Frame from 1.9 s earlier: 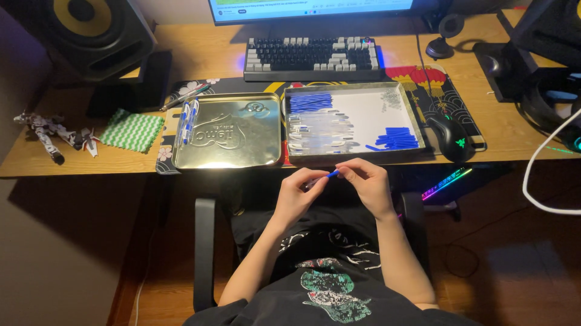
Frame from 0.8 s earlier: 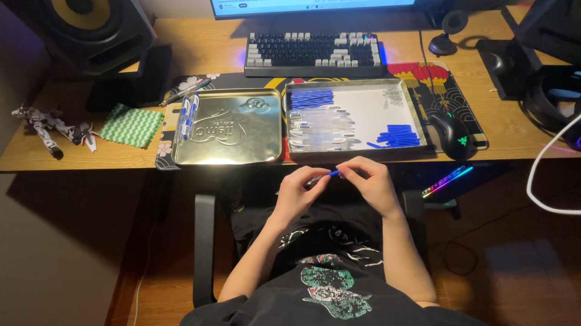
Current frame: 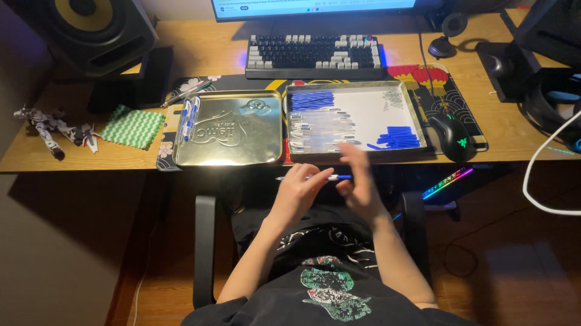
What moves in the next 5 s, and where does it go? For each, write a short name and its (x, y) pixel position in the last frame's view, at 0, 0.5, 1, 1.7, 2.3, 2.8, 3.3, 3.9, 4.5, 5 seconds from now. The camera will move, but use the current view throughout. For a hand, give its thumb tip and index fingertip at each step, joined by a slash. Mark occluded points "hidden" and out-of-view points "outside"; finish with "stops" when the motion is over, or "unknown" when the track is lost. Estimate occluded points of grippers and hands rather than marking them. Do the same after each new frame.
blue and white click pen: (318, 177) (334, 181) (319, 171) (330, 179) (331, 175) (318, 170) (327, 172) (233, 147) (231, 132) (194, 117)
blue pen plunger: (344, 177) (339, 173) (334, 168) hidden hidden (341, 168) hidden hidden hidden hidden
left hand: (324, 179)/(331, 173) (332, 184)/(334, 177) (321, 174)/(318, 171) (328, 179)/(334, 176) (329, 180)/(334, 171) (317, 172)/(319, 167) (326, 177)/(329, 169) (250, 148)/(246, 142) (226, 145)/(227, 142) (209, 135)/(206, 137)
right hand: (336, 187)/(339, 148) (338, 193)/(329, 152) (361, 160)/(352, 147) (347, 168)/(340, 147) (349, 177)/(350, 139) (374, 158)/(368, 140) (347, 182)/(345, 144) (350, 170)/(353, 142) (346, 168)/(354, 140) (347, 166)/(360, 137)

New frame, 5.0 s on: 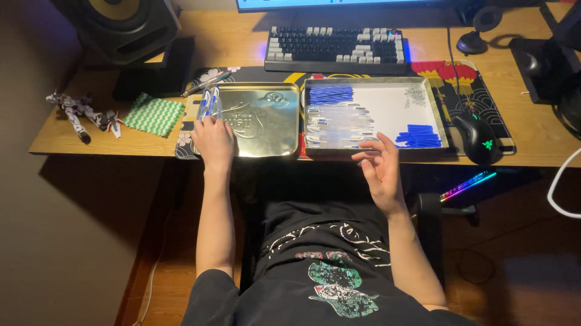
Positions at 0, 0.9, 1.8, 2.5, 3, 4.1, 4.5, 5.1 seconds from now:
clear pen barrel with white clip: hidden hidden hidden (318, 120) (301, 150) (314, 155) (311, 157) (325, 172)
left hand: (227, 126)/(224, 128) (227, 116)/(218, 118) (256, 112)/(251, 106) (313, 124)/(313, 111) (302, 144)/(314, 154) (314, 160)/(319, 151) (305, 161)/(312, 153) (332, 177)/(330, 171)
right hand: (364, 162)/(380, 134) (371, 160)/(381, 135) (366, 107)/(363, 99) (355, 115)/(348, 110) (392, 114)/(395, 113) (411, 103)/(416, 107) (399, 116)/(399, 117) (366, 144)/(360, 136)

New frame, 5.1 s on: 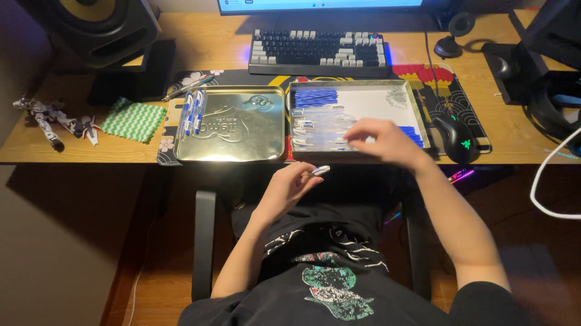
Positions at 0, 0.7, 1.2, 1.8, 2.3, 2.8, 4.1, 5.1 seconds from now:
small metal spring: (345, 139) (329, 168) (330, 165) hidden hidden hidden hidden hidden
left hand: (318, 180)/(316, 173) (316, 177)/(322, 169) (313, 178)/(322, 163) (315, 178)/(323, 163) (316, 175)/(318, 158) stops
right hand: (351, 146)/(344, 138) (333, 173)/(329, 167) (332, 168)/(327, 164) (328, 170)/(324, 163) (334, 107)/(332, 105) (335, 96)/(335, 94) (357, 117)/(357, 112) (350, 120)/(351, 116)

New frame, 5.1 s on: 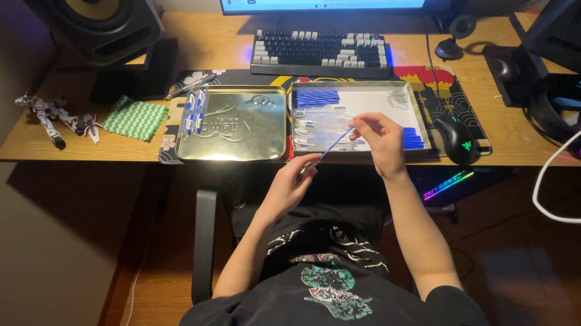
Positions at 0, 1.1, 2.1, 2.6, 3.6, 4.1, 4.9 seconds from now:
clear pen barrel with white clip: (307, 168) (304, 165) (308, 172) (310, 177) (306, 177) (305, 180) (313, 180)
blue pen plunger: hidden hidden (377, 123) (335, 167) (330, 169) (329, 171) hidden
left hand: (314, 173)/(322, 156) (314, 167)/(315, 156) (319, 173)/(321, 158) (326, 174)/(330, 164) (324, 174)/(325, 167) (326, 176)/(326, 170) (327, 181)/(331, 166)
right hand: (354, 121)/(354, 117) (396, 123)/(393, 123) (374, 128)/(372, 115) (343, 161)/(347, 154) (334, 166)/(335, 159) (331, 166)/(334, 167) (325, 174)/(328, 175)

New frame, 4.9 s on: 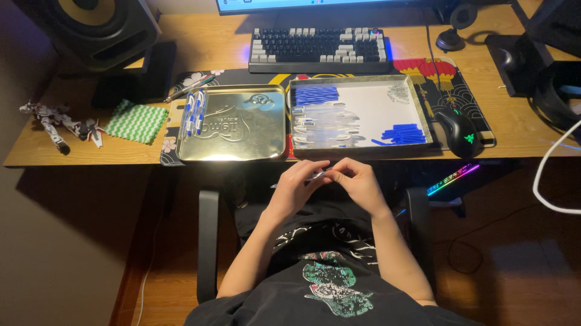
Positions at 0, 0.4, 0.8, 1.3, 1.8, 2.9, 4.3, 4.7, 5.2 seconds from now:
clear pen barrel with white clip: (313, 178) (316, 169) (324, 176) (317, 165) (328, 171) (327, 174) (238, 117) (203, 103) (202, 102)
blue pen plunger: hidden hidden hidden (339, 162) hidden (353, 174) hidden hidden hidden
left hand: (328, 179)/(331, 164) (321, 171)/(322, 165) (328, 177)/(333, 172) (318, 168)/(317, 164) (330, 173)/(330, 169) (329, 174)/(328, 172) (240, 125)/(241, 130) (216, 113)/(209, 113) (217, 110)/(211, 105)
right hand: (325, 172)/(328, 173) (337, 165)/(337, 164) (337, 185)/(341, 136) (364, 163)/(368, 128) (349, 172)/(356, 130) (361, 166)/(367, 132) (348, 163)/(355, 135) stops

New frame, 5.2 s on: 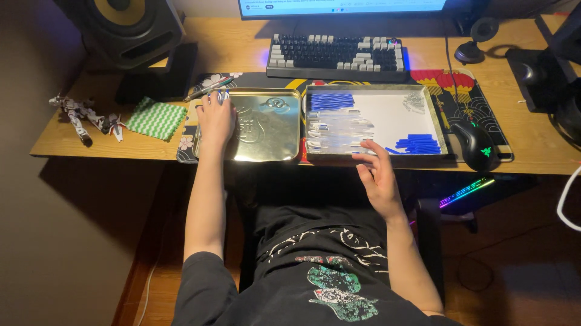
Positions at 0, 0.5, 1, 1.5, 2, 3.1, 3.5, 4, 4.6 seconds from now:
clear pen barrel with white clip: hidden hidden hidden hidden (331, 132) (370, 186) (359, 177) (351, 178) (334, 169)
small metal spring: hidden hidden hidden hidden hidden hidden hidden (386, 111) (356, 156)
left hand: (234, 110)/(229, 105) (327, 132)/(331, 120) (330, 140)/(330, 134) (334, 147)/(335, 138) (340, 134)/(343, 129) (360, 192)/(368, 188) (350, 184)/(357, 168) (348, 180)/(354, 171) (339, 174)/(337, 162)
right hand: (360, 166)/(369, 141) (365, 164)/(372, 141) (364, 164)/(367, 144) (364, 164)/(366, 145) (366, 163)/(366, 146) (405, 109)/(404, 116) (399, 117)/(400, 118) (390, 116)/(382, 107) (363, 156)/(355, 152)

